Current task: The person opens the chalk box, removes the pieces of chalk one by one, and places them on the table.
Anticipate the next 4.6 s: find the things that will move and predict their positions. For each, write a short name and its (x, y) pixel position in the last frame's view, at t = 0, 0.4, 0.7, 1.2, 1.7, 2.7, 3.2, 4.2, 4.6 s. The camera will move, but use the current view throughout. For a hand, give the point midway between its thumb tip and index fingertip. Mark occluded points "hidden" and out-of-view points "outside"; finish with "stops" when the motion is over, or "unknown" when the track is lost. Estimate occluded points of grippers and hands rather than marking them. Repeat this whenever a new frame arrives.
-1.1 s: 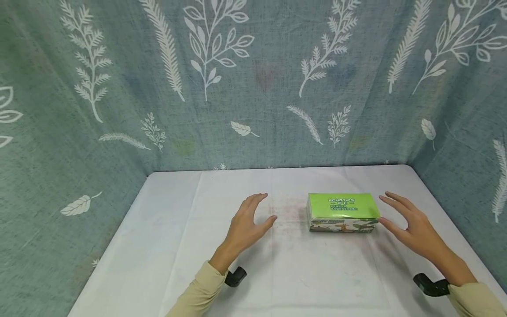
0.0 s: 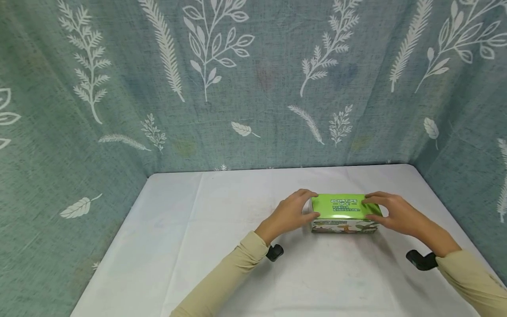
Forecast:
left hand: (308, 205) (311, 209) (310, 215) (309, 216) (312, 219) (314, 216) (315, 214) (309, 204) (314, 205)
right hand: (353, 210) (351, 210) (352, 210) (351, 210) (351, 210) (354, 209) (353, 209) (370, 204) (359, 199)

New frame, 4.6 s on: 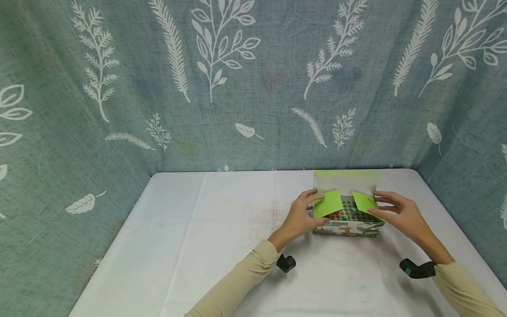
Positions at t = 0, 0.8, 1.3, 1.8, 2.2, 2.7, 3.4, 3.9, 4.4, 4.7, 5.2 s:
left hand: (317, 207) (308, 196) (301, 197) (304, 208) (307, 206) (312, 202) (317, 203) (317, 203) (316, 201) (310, 200) (312, 195)
right hand: (362, 201) (360, 197) (384, 203) (355, 208) (353, 207) stops

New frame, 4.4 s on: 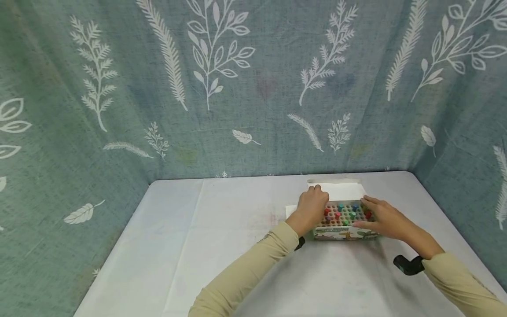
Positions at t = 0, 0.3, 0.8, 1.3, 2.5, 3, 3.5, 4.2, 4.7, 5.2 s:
pink chalk stick: hidden hidden hidden (312, 204) (293, 193) (272, 199) (260, 204) (251, 210) (244, 211) (242, 210)
left hand: (313, 206) (308, 204) (308, 199) (306, 196) (278, 193) (256, 198) (243, 202) (234, 208) (229, 208) (226, 208)

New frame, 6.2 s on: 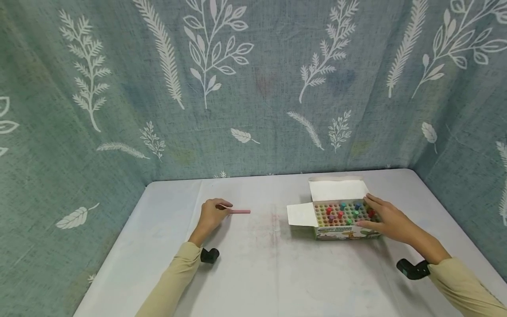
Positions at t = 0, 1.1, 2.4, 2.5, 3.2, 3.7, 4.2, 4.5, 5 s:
red chalk stick: (330, 210) (330, 210) (330, 210) (330, 210) (328, 210) (329, 208) (326, 206) (324, 204) (314, 202)
left hand: (223, 207) (267, 196) (317, 203) (319, 204) (321, 210) (324, 207) (322, 202) (316, 199) (302, 198)

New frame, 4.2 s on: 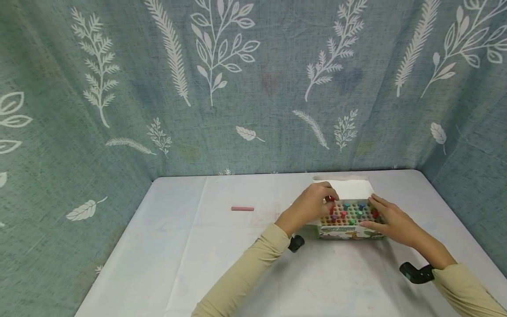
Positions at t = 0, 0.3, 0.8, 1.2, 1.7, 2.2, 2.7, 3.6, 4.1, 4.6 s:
red chalk stick: (330, 205) (328, 203) (318, 202) (304, 200) (287, 203) (275, 206) (263, 209) (247, 211) (242, 211) (239, 212)
left hand: (326, 201) (320, 198) (306, 196) (292, 197) (273, 199) (260, 203) (249, 207) (233, 209) (227, 207) (225, 208)

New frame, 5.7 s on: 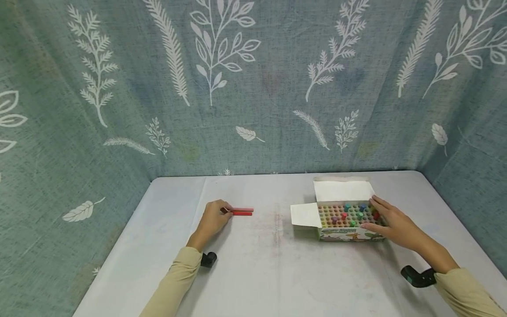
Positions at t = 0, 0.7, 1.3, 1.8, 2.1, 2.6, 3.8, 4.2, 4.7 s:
left hand: (224, 211) (245, 201) (265, 197) (277, 196) (287, 197) (300, 199) (330, 219) stops

